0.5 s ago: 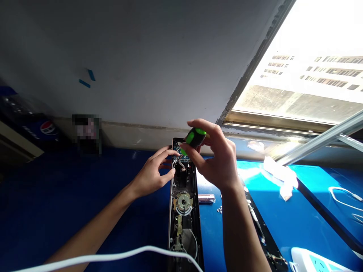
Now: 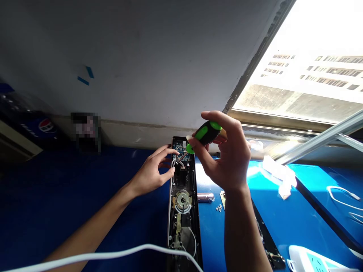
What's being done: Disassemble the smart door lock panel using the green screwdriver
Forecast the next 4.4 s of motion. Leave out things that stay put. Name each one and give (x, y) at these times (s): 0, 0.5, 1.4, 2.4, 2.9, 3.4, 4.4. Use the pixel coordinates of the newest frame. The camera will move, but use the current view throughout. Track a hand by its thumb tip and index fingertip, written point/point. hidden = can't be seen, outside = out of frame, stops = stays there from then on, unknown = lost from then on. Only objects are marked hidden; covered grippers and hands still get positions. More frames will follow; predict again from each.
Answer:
green and black screwdriver: (202, 137) (188, 139) (186, 140) (184, 146) (184, 142) (185, 147) (185, 144)
right hand: (193, 141)/(201, 118) (182, 144)/(182, 123) (181, 145)/(177, 123) (187, 143)/(183, 126) (190, 143)/(182, 121) (186, 145)/(179, 128) (188, 144)/(175, 126)

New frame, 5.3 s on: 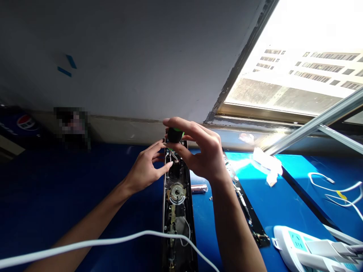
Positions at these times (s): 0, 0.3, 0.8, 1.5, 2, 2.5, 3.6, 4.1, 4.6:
green and black screwdriver: (174, 136) (186, 132) (232, 149) (226, 162) (231, 153) (241, 136) (234, 132) (229, 132) (231, 131)
left hand: (174, 162)/(173, 147) (174, 162)/(174, 145) (197, 177)/(204, 170) (203, 192)/(209, 191) (199, 184)/(205, 177) (197, 177)/(200, 175) (193, 178)/(197, 168) (192, 179)/(198, 168) (193, 181)/(197, 169)
right hand: (175, 141)/(162, 124) (186, 137)/(183, 113) (227, 151)/(228, 136) (222, 165)/(222, 156) (227, 153)/(225, 142) (237, 128)/(244, 110) (232, 123)/(240, 109) (229, 122)/(237, 108) (228, 123)/(239, 106)

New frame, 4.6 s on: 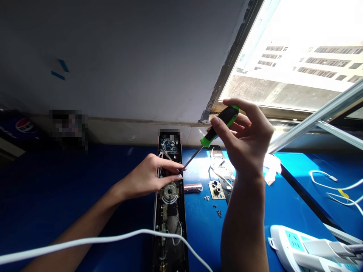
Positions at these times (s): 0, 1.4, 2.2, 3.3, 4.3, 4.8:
green and black screwdriver: (216, 129) (215, 129) (217, 131) (179, 139) (180, 141) (183, 142)
left hand: (183, 180)/(188, 169) (181, 177)/(186, 166) (180, 174)/(185, 164) (172, 170)/(178, 161) (174, 172)/(174, 154) (174, 172)/(174, 154)
right hand: (212, 122)/(223, 105) (213, 125)/(222, 103) (209, 131)/(223, 102) (176, 143)/(165, 122) (183, 139)/(173, 121) (187, 135)/(176, 120)

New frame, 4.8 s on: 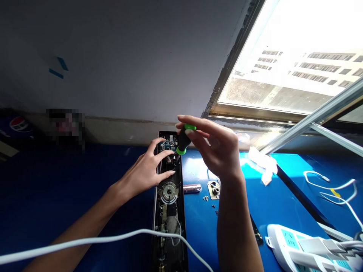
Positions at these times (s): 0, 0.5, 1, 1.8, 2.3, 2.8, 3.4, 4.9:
green and black screwdriver: (184, 141) (191, 141) (192, 138) (191, 139) (189, 139) (187, 140) (187, 143) (207, 136)
left hand: (174, 171)/(174, 154) (173, 170)/(176, 154) (174, 172)/(179, 156) (173, 169)/(177, 153) (170, 164)/(171, 152) (174, 169)/(173, 154) stops
right hand: (189, 134)/(178, 119) (189, 138)/(186, 122) (196, 135)/(190, 120) (192, 139)/(189, 118) (191, 141)/(182, 116) (187, 143)/(178, 122) (184, 148)/(177, 129) (198, 141)/(202, 116)

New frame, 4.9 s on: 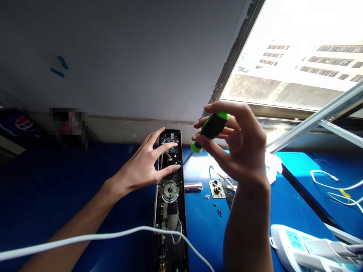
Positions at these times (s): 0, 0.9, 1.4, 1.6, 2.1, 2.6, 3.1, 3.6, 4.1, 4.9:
green and black screwdriver: (207, 134) (212, 160) (214, 153) (216, 142) (220, 126) (217, 126) (210, 127) (203, 128) (207, 119) (196, 121)
left hand: (177, 168)/(177, 146) (194, 188)/(201, 183) (188, 180)/(196, 177) (176, 167)/(189, 167) (180, 165)/(182, 162) (178, 167)/(181, 160) (177, 171)/(183, 164) (177, 173)/(187, 164) (175, 163)/(180, 148) (172, 162)/(175, 152)
right hand: (197, 139)/(202, 113) (206, 164)/(207, 154) (207, 155)/(204, 142) (209, 141)/(209, 121) (214, 121)/(225, 103) (210, 121)/(224, 102) (202, 122)/(213, 104) (199, 130)/(204, 92) (196, 127)/(218, 81) (190, 129)/(197, 93)

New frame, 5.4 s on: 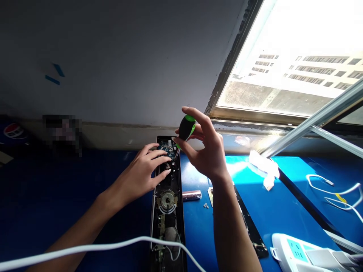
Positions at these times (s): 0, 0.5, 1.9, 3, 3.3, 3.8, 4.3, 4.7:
green and black screwdriver: (184, 132) (182, 132) (182, 140) (184, 138) (185, 139) (184, 141) (185, 139) (216, 162)
left hand: (169, 170)/(172, 160) (169, 171)/(172, 160) (171, 168)/(174, 160) (171, 165)/(174, 160) (171, 165)/(173, 161) (170, 164)/(173, 160) (170, 164)/(172, 162) (179, 172)/(182, 169)
right hand: (182, 139)/(182, 110) (179, 141)/(177, 112) (190, 136)/(182, 116) (189, 137)/(180, 115) (191, 135)/(179, 117) (181, 142)/(177, 122) (180, 143)/(177, 123) (208, 165)/(207, 150)

